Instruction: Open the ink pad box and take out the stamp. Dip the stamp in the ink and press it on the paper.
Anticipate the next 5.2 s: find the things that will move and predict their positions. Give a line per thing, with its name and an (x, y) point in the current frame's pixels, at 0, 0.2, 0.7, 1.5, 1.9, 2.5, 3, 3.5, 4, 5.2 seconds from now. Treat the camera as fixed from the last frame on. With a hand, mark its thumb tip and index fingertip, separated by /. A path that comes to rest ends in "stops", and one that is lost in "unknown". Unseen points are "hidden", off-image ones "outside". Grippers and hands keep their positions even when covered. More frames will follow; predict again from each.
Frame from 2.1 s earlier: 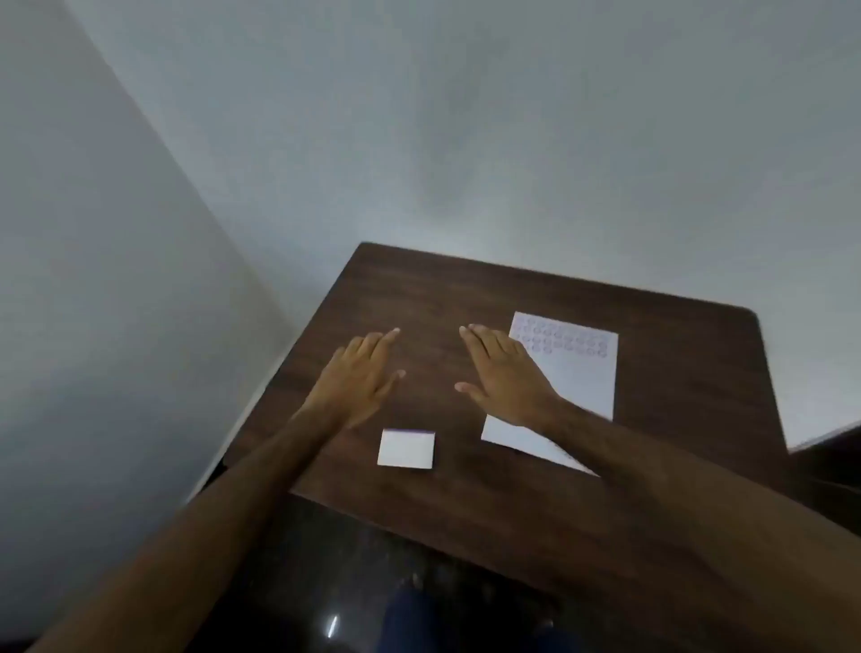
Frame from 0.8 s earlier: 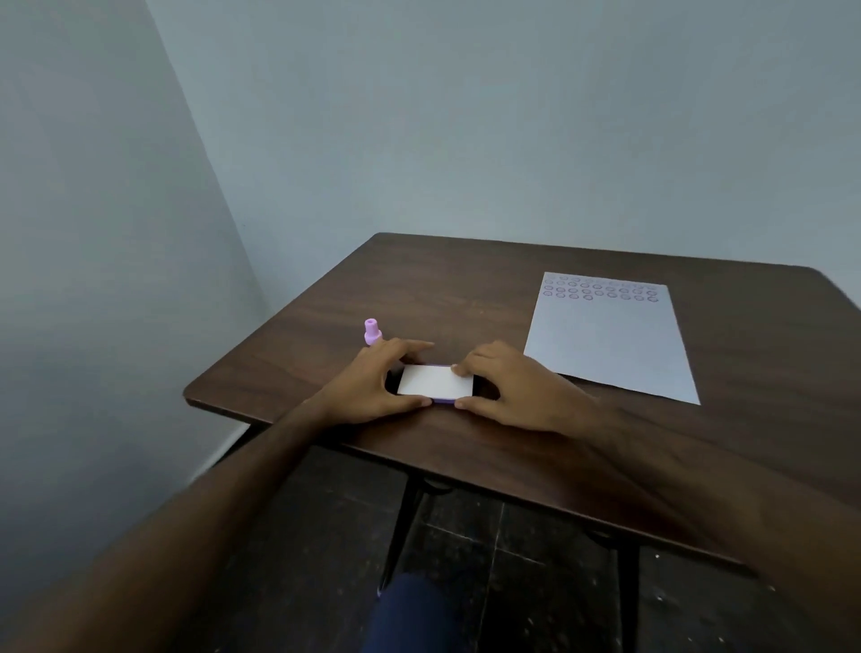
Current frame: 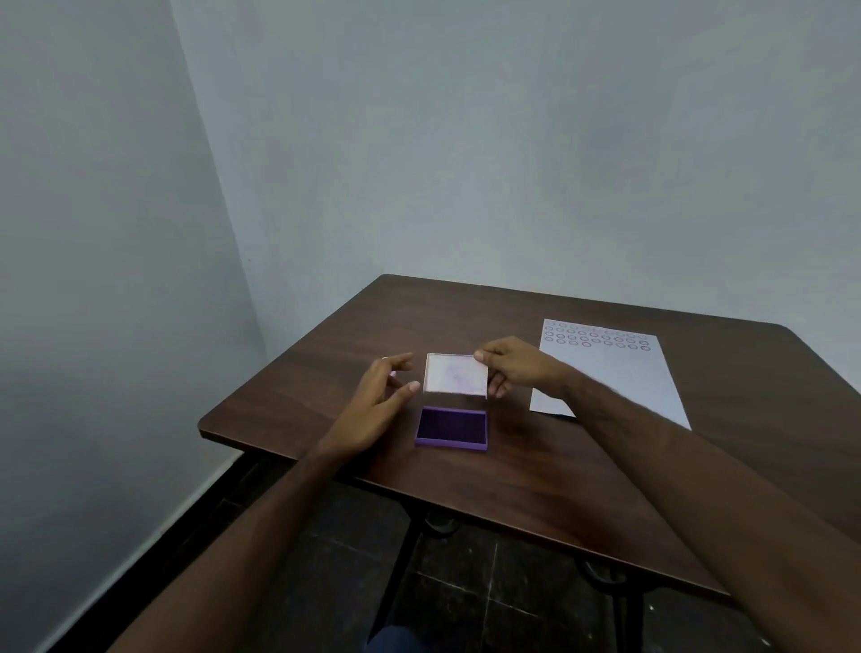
small pink stamp: (389, 368) (388, 368) (386, 368) (393, 371) (455, 352) (462, 412) (459, 421) (458, 423) (455, 421) (470, 408)
left hand: (416, 383)/(412, 355) (399, 379)/(406, 363) (393, 379)/(377, 371) (400, 384)/(385, 382) (407, 380)/(400, 364) (447, 443)/(438, 398) (445, 443)/(442, 406) stops
right hand: (477, 354)/(475, 372) (474, 364)/(476, 378) (430, 351)/(436, 353) (391, 365)/(399, 363) (458, 344)/(458, 349) (461, 410)/(462, 405) (454, 422)/(453, 412) (457, 424)/(452, 416) (458, 418)/(453, 417) (466, 410)/(474, 402)

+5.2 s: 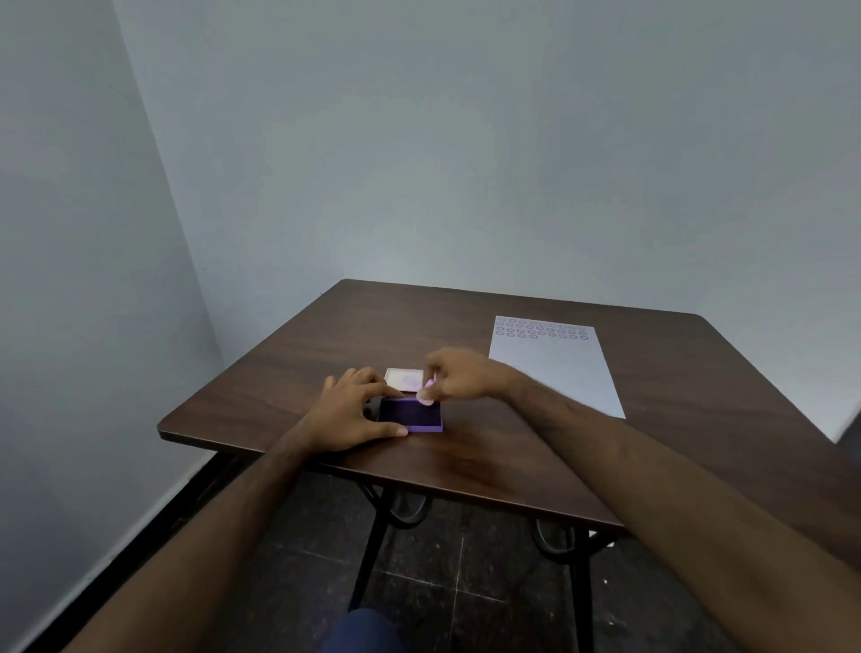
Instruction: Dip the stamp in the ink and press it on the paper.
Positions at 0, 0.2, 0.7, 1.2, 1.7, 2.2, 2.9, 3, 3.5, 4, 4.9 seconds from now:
small pink stamp: (426, 393) (483, 350) (550, 369) (625, 426) (665, 427) (599, 381) (581, 402) (580, 409) (565, 425) stops
white paper sheet with stamp marks: (552, 361) (552, 361) (557, 354) (570, 417) (635, 466) stops
left hand: (406, 427)/(402, 394) (401, 391)/(403, 378) (519, 395)/(512, 368) (528, 405)/(523, 370) (551, 445)/(538, 411) (548, 431)/(548, 399) (549, 432)/(549, 404) stops
right hand: (423, 396)/(430, 388) (488, 359)/(487, 356) (551, 364)/(553, 375) (633, 422)/(628, 432) (675, 426)/(661, 429) (606, 389)/(597, 375) (590, 399)/(580, 393) (581, 409)/(573, 401) (566, 421)/(557, 416) (565, 422)/(560, 417) (564, 427)/(544, 417)

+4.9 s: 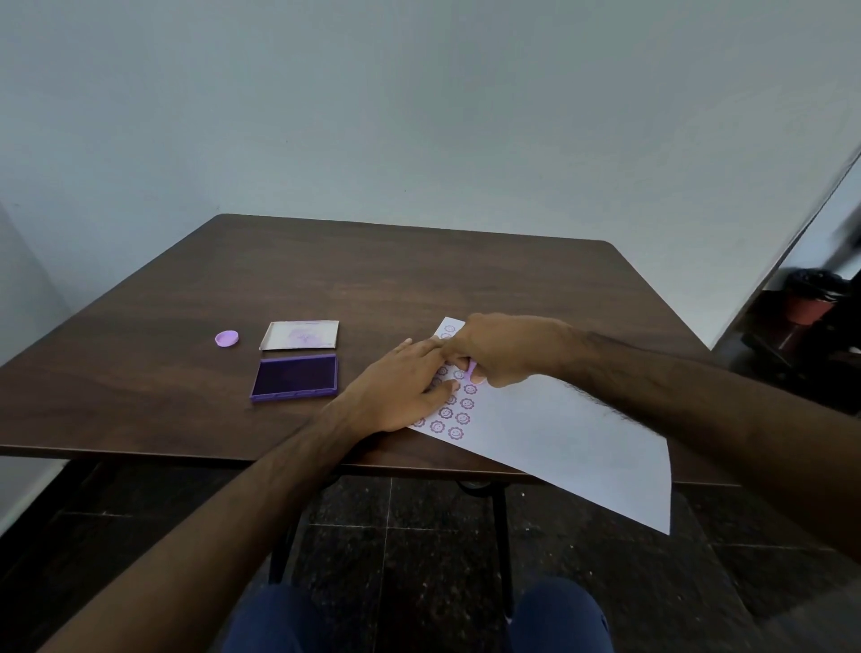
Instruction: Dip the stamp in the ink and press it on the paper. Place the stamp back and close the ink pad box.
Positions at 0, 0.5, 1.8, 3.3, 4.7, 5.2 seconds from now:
small pink stamp: (472, 369) (472, 369) (472, 370) (364, 313) (418, 333) (347, 301)
round pink stamp cap: (226, 338) (226, 338) (226, 338) (226, 338) (401, 333) (333, 305)
left hand: (455, 380)/(457, 351) (455, 381)/(456, 353) (455, 381)/(455, 351) (219, 351)/(202, 324) (404, 349)/(396, 306) (353, 315)/(347, 287)
right hand: (475, 373)/(454, 364) (473, 375)/(455, 367) (471, 375)/(465, 372) (371, 301)/(358, 322) (411, 333)/(415, 326) (341, 307)/(348, 295)

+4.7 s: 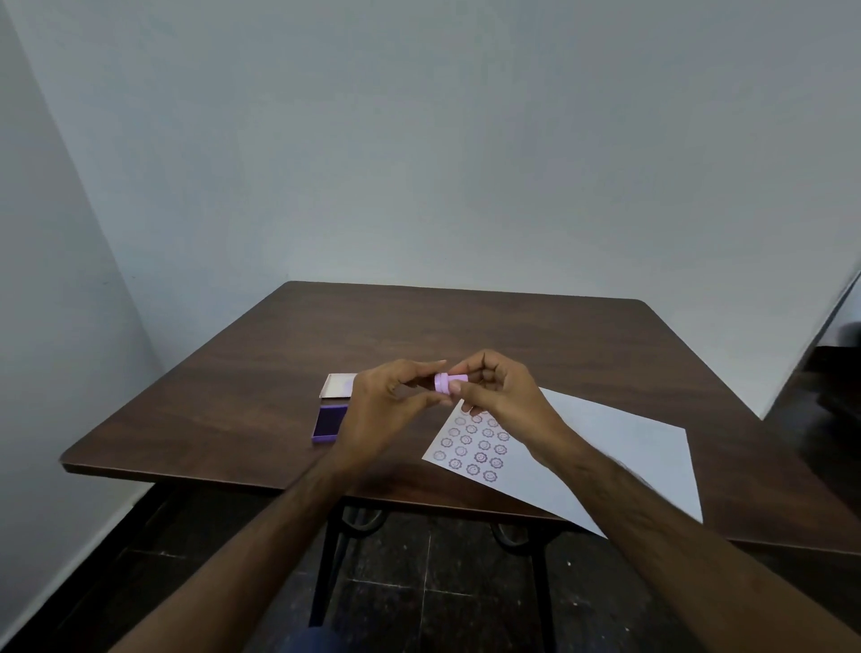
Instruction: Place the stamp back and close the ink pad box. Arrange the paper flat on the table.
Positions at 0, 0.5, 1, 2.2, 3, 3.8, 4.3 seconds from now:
white ink pad lid: (340, 385) (340, 385) (340, 385) (346, 344) (345, 387) (346, 422) (348, 420)
small pink stamp: (455, 384) (397, 356) (289, 383) hidden hidden (288, 384) (288, 384)
round pink stamp cap: (440, 384) (384, 359) (294, 393) hidden hidden (289, 393) (289, 393)
left hand: (443, 397)/(436, 360) (400, 367)/(396, 344) (294, 373)/(283, 387) (316, 351)/(321, 337) (309, 397)/(314, 382) (326, 441)/(328, 415) (330, 438)/(333, 412)
right hand: (449, 383)/(452, 378) (391, 361)/(396, 351) (381, 366)/(379, 364) (389, 346)/(391, 340) (383, 384)/(377, 382) (392, 416)/(373, 411) (369, 434)/(369, 411)

